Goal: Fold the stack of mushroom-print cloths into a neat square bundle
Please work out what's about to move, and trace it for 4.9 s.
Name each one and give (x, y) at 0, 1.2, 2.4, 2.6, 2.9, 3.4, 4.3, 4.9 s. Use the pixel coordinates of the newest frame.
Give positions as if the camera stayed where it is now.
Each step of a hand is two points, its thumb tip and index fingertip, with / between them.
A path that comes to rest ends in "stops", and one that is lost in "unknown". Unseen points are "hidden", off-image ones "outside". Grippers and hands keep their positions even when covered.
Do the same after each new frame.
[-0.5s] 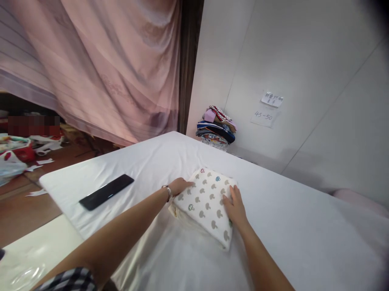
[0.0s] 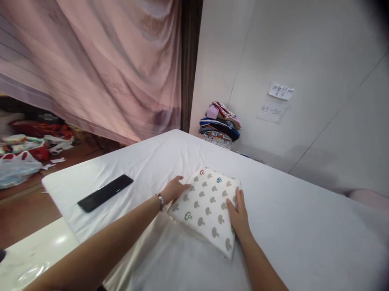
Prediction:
stack of mushroom-print cloths: (206, 206) (210, 209) (210, 203) (211, 200) (209, 201) (208, 204) (229, 211) (228, 214)
left hand: (192, 186)/(185, 179) (218, 183)/(214, 172) (208, 195)/(204, 181) (209, 195)/(205, 181) (197, 198)/(196, 185) (186, 202)/(179, 195) (230, 253)/(231, 233) (204, 184)/(199, 182)
right hand: (229, 200)/(238, 190) (225, 202)/(228, 191) (212, 197)/(220, 184) (205, 219)/(212, 202) (213, 239)/(218, 217) (232, 252)/(222, 226) (273, 232)/(281, 225) (268, 226)/(272, 221)

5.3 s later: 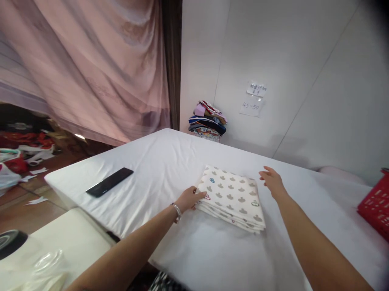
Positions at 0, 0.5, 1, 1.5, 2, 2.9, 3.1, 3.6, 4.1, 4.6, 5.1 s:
left hand: (207, 192)/(201, 194) (199, 186)/(198, 194) (203, 195)/(198, 200) (199, 199)/(200, 199) (197, 189)/(197, 198) (202, 197)/(200, 191) (201, 204)/(202, 197) (200, 203)/(203, 200) (193, 200)/(198, 198) (204, 208)/(208, 200) (206, 209)/(208, 202)
right hand: (260, 173)/(261, 167) (220, 202)/(219, 194) (203, 202)/(201, 186) (205, 202)/(199, 191) (203, 206)/(197, 195) (244, 224)/(239, 214) (240, 220)/(234, 214) (248, 220)/(242, 213) (242, 224)/(237, 215) (246, 218)/(240, 211) (241, 230)/(238, 215)

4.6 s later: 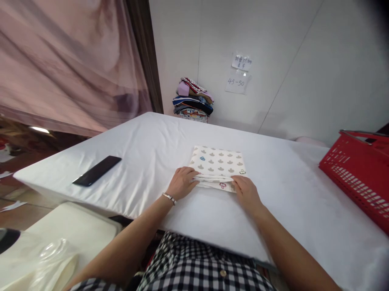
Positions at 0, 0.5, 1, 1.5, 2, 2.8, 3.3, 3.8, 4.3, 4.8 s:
left hand: (197, 181)/(200, 174) (199, 181)/(200, 176) (199, 179)/(199, 176) (198, 182)/(201, 177) (200, 181)/(202, 176) (209, 187)/(212, 173) (209, 187)/(212, 174) (212, 185)/(212, 173) (207, 166)/(205, 157) (208, 163)/(205, 155)
right hand: (234, 183)/(229, 178) (231, 192)/(227, 182) (238, 186)/(230, 180) (240, 187)/(233, 180) (242, 187)/(232, 182) (237, 162)/(239, 164) (239, 163)/(240, 167) (224, 177)/(226, 169) (218, 176)/(221, 164) (211, 182)/(213, 171)

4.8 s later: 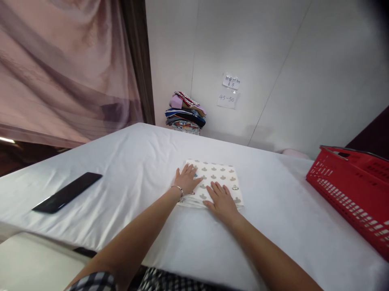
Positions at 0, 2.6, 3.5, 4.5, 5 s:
left hand: (201, 180)/(198, 170) (186, 177)/(180, 176) (196, 199)/(188, 195) (179, 172)/(183, 170) (180, 172)/(181, 169)
right hand: (205, 202)/(206, 188) (229, 197)/(230, 186) (203, 226)/(200, 201) (202, 216)/(192, 206) (199, 219)/(189, 209)

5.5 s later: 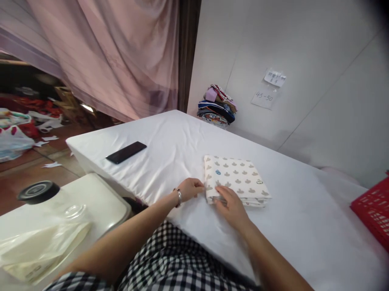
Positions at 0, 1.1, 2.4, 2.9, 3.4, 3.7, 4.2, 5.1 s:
stack of mushroom-print cloths: (235, 179) (235, 180) (234, 179) (231, 180) (230, 177) (223, 169) (226, 169) (229, 168)
left hand: (203, 188)/(203, 190) (208, 196)/(208, 192) (219, 197)/(221, 185) (213, 176)/(210, 169) unknown
right hand: (217, 200)/(215, 187) (220, 195)/(214, 192) (247, 201)/(242, 191) (259, 183)/(258, 178) (250, 182)/(252, 179) (249, 181)/(253, 179) (247, 195)/(243, 188) (252, 194)/(244, 188)

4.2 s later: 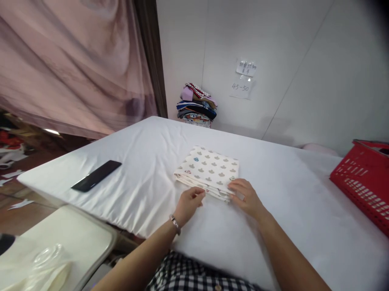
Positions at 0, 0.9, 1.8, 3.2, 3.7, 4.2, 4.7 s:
left hand: (204, 193)/(204, 193) (224, 195)/(223, 197) (225, 194)/(224, 198) (214, 201)/(218, 193) (219, 198)/(221, 199) (216, 195)/(218, 196) (180, 175)/(186, 169)
right hand: (232, 194)/(228, 187) (238, 191)/(229, 187) (235, 195)/(229, 193) (232, 191)/(227, 187) (228, 196)/(223, 194) stops

